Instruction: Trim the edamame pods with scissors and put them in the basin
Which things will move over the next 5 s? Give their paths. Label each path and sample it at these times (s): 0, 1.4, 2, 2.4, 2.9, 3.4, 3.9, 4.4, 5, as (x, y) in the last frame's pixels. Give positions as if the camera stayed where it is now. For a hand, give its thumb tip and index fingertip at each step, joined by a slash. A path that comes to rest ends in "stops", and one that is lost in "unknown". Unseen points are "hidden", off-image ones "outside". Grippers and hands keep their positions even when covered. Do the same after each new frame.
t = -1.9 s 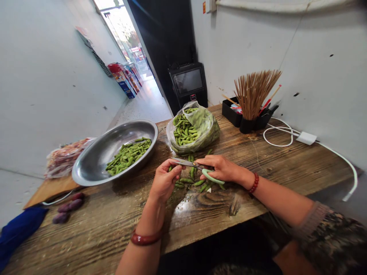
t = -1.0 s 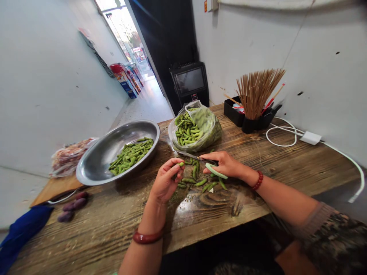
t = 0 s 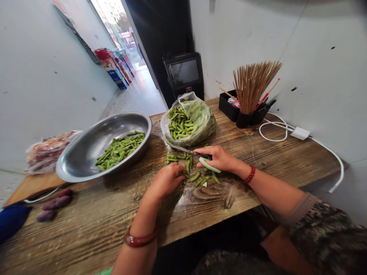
scissors with pale green handles: (196, 155) (194, 162) (194, 156) (194, 160) (194, 161) (194, 162) (193, 162) (196, 156) (194, 158)
handful of green edamame pods: (178, 175) (169, 165) (164, 164) (167, 164) (167, 164) (167, 164) (168, 165) (148, 166) (167, 165)
left hand: (184, 177)/(187, 176) (182, 164)/(183, 162) (170, 156)/(168, 159) (175, 159)/(176, 154) (178, 161)/(177, 158) (178, 161)/(177, 159) (177, 160)/(178, 159) (150, 152)/(154, 157) (171, 162)/(174, 160)
right hand: (197, 166)/(192, 153) (197, 178)/(190, 159) (196, 170)/(191, 155) (196, 176)/(190, 156) (197, 177)/(189, 157) (196, 178)/(189, 158) (195, 174)/(189, 158) (197, 168)/(192, 153) (196, 171)/(190, 156)

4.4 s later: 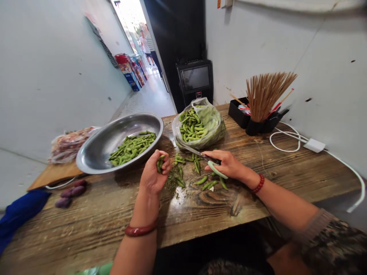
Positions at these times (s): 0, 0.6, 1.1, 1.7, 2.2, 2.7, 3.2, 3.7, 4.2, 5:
handful of green edamame pods: (160, 163) (175, 165) (174, 165) (172, 161) (172, 163) (177, 164) (178, 164) (177, 165) (173, 163) (178, 165)
left hand: (163, 151)/(166, 156) (179, 162)/(182, 161) (178, 164)/(179, 165) (180, 157)/(181, 153) (185, 160)/(184, 156) (190, 161)/(188, 158) (190, 161)/(190, 161) (190, 162)/(190, 161) (186, 159)/(182, 160) (189, 160)/(185, 162)
right hand: (205, 170)/(201, 155) (204, 173)/(199, 158) (204, 172)/(199, 157) (204, 172)/(199, 157) (204, 177)/(198, 157) (202, 180)/(197, 158) (203, 180)/(198, 158) (204, 176)/(198, 160) (203, 173)/(199, 159) (203, 178)/(199, 158)

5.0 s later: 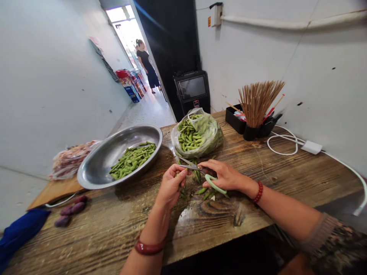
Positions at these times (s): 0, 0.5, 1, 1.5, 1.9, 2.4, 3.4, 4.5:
scissors with pale green handles: (201, 170) (201, 172) (203, 165) (204, 163) (207, 158) (208, 157) (208, 159) (208, 160)
handful of green edamame pods: (178, 176) (177, 176) (171, 178) (114, 142) hidden hidden hidden hidden
left hand: (189, 170)/(185, 172) (187, 169)/(182, 169) (174, 165)/(173, 167) (129, 141)/(126, 139) (171, 169)/(173, 166) (196, 173)/(201, 165) (188, 186)/(187, 174) (188, 204)/(193, 188)
right hand: (204, 187)/(199, 168) (204, 186)/(199, 169) (205, 178)/(201, 163) (206, 175)/(202, 161) (207, 169)/(205, 155) stops

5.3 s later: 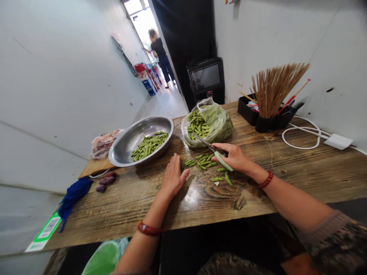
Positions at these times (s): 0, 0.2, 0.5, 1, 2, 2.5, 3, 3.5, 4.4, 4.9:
scissors with pale green handles: (213, 150) (212, 151) (211, 150) (212, 149) (210, 151) (211, 151) (207, 156) (206, 160) (208, 162) (209, 156)
left hand: (185, 170)/(178, 158) (166, 169)/(158, 163) (174, 165)/(168, 157) unknown
right hand: (212, 159)/(210, 146) (211, 159)/(209, 147) (211, 161)/(209, 148) (211, 159)/(209, 147) (210, 161)/(208, 148) (210, 161)/(208, 148) (209, 171)/(204, 152) (208, 176)/(202, 155) (210, 175)/(203, 157) (210, 170)/(206, 153)

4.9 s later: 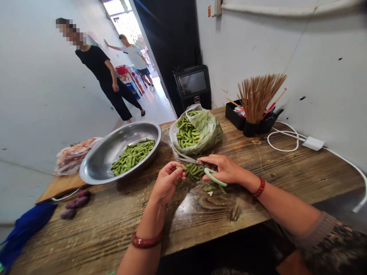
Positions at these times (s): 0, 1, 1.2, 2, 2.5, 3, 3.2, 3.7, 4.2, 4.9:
scissors with pale green handles: (201, 165) (200, 170) (200, 170) (203, 162) (202, 163) (202, 164) (201, 164) (201, 164) (201, 167) (200, 173)
green edamame pod: (179, 168) (179, 171) (178, 172) (172, 173) hidden hidden hidden hidden hidden hidden
green edamame pod: hidden hidden hidden hidden (184, 174) (178, 172) (175, 170) (172, 169) (178, 168) (178, 172)
left hand: (185, 169)/(182, 168) (188, 171)/(187, 167) (187, 171)/(187, 169) (173, 163)/(174, 167) (182, 172)/(182, 176) (181, 176)/(180, 174) (179, 173)/(177, 172) (177, 172)/(177, 172) (182, 169)/(183, 166) (187, 174)/(189, 173)

